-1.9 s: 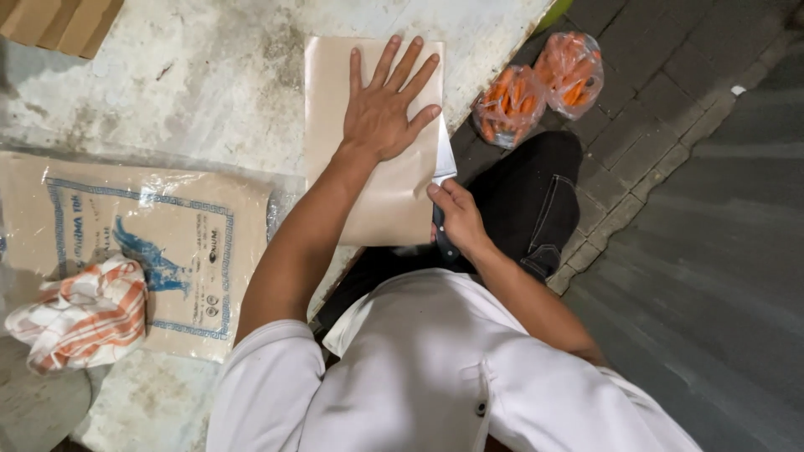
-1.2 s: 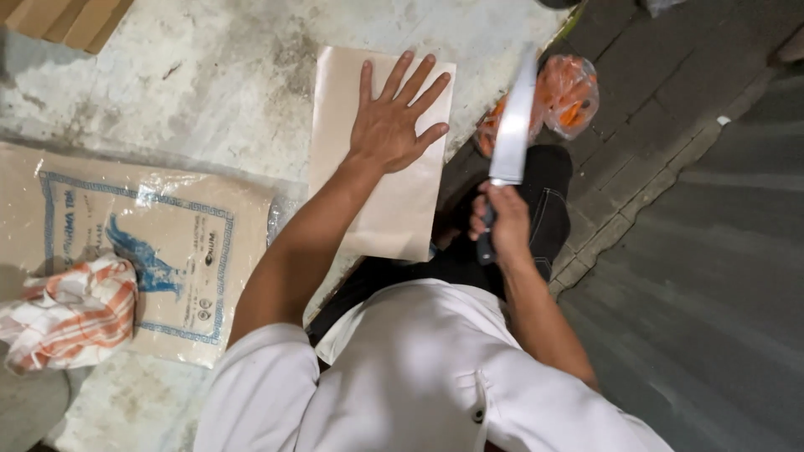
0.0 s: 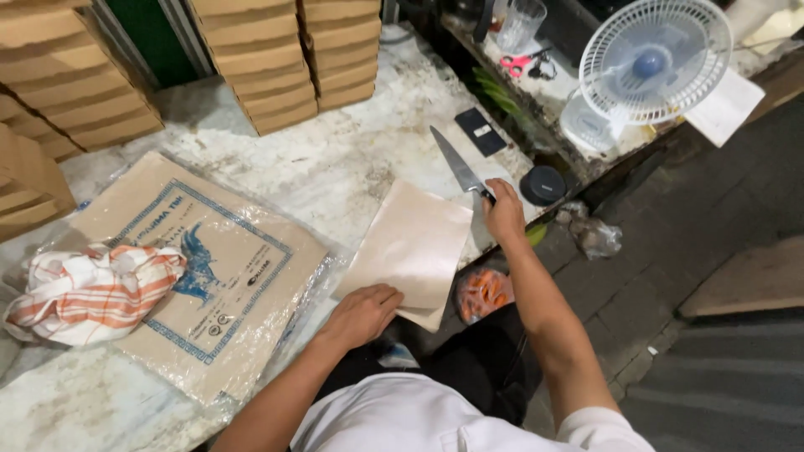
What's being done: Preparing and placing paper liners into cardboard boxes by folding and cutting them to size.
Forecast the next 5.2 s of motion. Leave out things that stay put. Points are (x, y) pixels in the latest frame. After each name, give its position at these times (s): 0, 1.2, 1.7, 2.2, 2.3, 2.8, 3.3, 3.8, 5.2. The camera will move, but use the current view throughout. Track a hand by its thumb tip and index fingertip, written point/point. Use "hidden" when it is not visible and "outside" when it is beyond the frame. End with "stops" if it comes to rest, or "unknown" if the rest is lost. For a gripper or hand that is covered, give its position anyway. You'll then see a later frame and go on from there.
chef's knife with black handle: (466, 173) (474, 188) stops
large brown paper sheet: (408, 257) (341, 217) (315, 221) stops
brown paper liner with glossy side: (407, 247) (355, 212) (303, 217) (343, 159) (369, 141) (391, 201) (395, 203) (413, 219) (408, 226)
left hand: (396, 310)/(400, 299) (297, 270)/(295, 269) (259, 244)/(230, 246) (281, 204)/(277, 218) (307, 197)/(300, 201) (360, 245)/(334, 191) (356, 253)/(338, 203) (376, 252)/(375, 247) (383, 259)/(376, 219)
right hand: (483, 200)/(484, 183) (519, 360)/(519, 352) (515, 351)/(516, 347) (481, 341)/(481, 335) (460, 338)/(465, 326) (387, 304)/(410, 262) (415, 258)/(409, 246) (453, 276)/(449, 272) (453, 269)/(463, 258)

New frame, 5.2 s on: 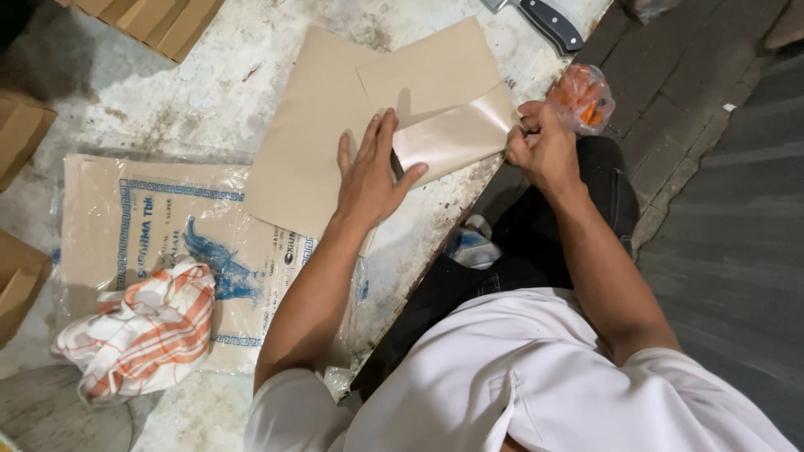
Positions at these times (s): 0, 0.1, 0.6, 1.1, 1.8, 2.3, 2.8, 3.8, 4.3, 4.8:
left hand: (427, 166)/(394, 113) (422, 163)/(393, 112) (420, 167)/(405, 125) (415, 165)/(418, 145) (427, 171)/(427, 144) (436, 177)/(423, 144) (433, 176)/(416, 138) (435, 174)/(411, 127) stops
right hand: (513, 131)/(522, 111) (518, 127)/(527, 108) (515, 118)/(522, 108) (513, 116)/(519, 106) (490, 121)/(516, 106) (451, 154)/(465, 125) (440, 162)/(443, 133) (440, 161)/(440, 127) (439, 163)/(441, 129) (457, 155)/(460, 116)

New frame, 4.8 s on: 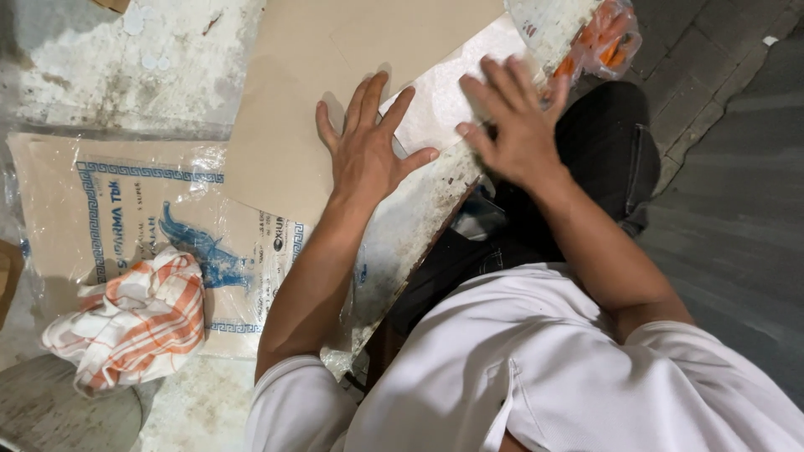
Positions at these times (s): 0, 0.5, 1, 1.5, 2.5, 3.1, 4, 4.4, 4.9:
chef's knife with black handle: outside outside outside outside (732, 117) (694, 137) (771, 134) (710, 155) (714, 166)
brown paper liner with glossy side: (437, 53) (442, 64) (430, 58) (444, 53) (462, 57) (478, 55) outside (469, 65) (496, 70)
left hand: (438, 151)/(411, 89) (438, 150)/(410, 90) (446, 159)/(403, 95) (447, 158)/(401, 86) (531, 100)/(506, 39) (527, 96)/(578, 36) outside (521, 123)/(529, 107) (555, 152)/(540, 118)
right hand: (463, 124)/(467, 73) (587, 77)/(637, 16) (477, 153)/(468, 115) (568, 87)/(593, 32) (650, 166)/(662, 119) (625, 189)/(636, 152) (647, 189)/(673, 158) (615, 178)/(641, 141) (646, 209)/(660, 177)

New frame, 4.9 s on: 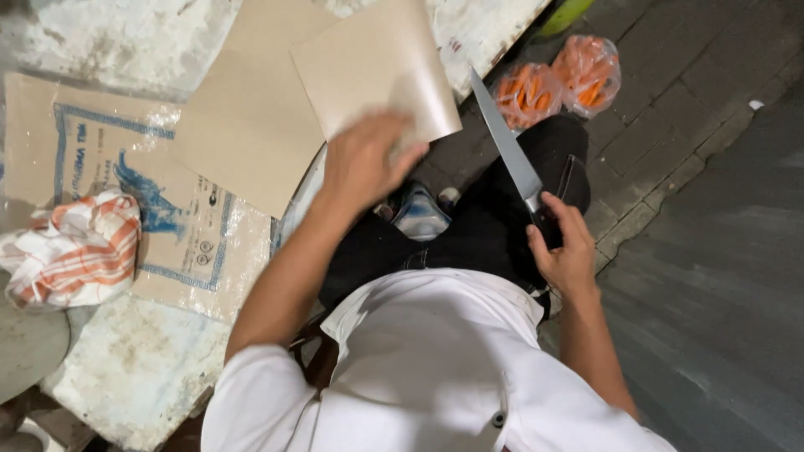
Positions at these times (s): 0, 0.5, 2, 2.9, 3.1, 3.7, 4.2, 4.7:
chef's knife with black handle: (519, 169) (497, 198) (440, 129) (453, 112) (451, 122) (451, 123) (489, 64) (514, 85)
brown paper liner with glossy side: (374, 73) (359, 87) (366, 60) (367, 63) (372, 67) (376, 92) (370, 84) (372, 92)
left hand: (430, 153)/(417, 121) (416, 109)/(397, 55) (445, 100)/(442, 43) (446, 106)/(452, 52) (443, 118)/(455, 59) (431, 78)/(427, 27) (432, 78)/(427, 25) (422, 78)/(392, 3)
right hand: (531, 225)/(543, 195) (520, 249)/(523, 223) (441, 181)/(435, 172) (448, 167)/(447, 168) (447, 176)/(439, 169) (437, 164)/(439, 169) (472, 141)/(472, 126) (511, 171)/(520, 131)

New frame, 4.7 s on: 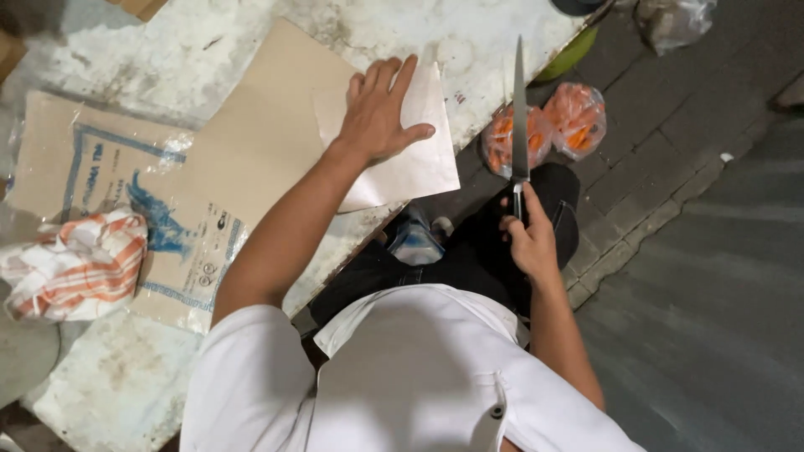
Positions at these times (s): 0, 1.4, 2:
chef's knife with black handle: (519, 144) (470, 63) (470, 63)
brown paper liner with glossy side: (387, 136) (374, 136) (368, 1)
small brown paper piece: hidden (420, 168) (554, 212)
left hand: (434, 126)/(411, 59) (401, 180)/(403, 180) (394, 40)/(409, 15)
right hand: (510, 216)/(520, 179) (437, 193)/(451, 165) (591, 216)/(611, 187)

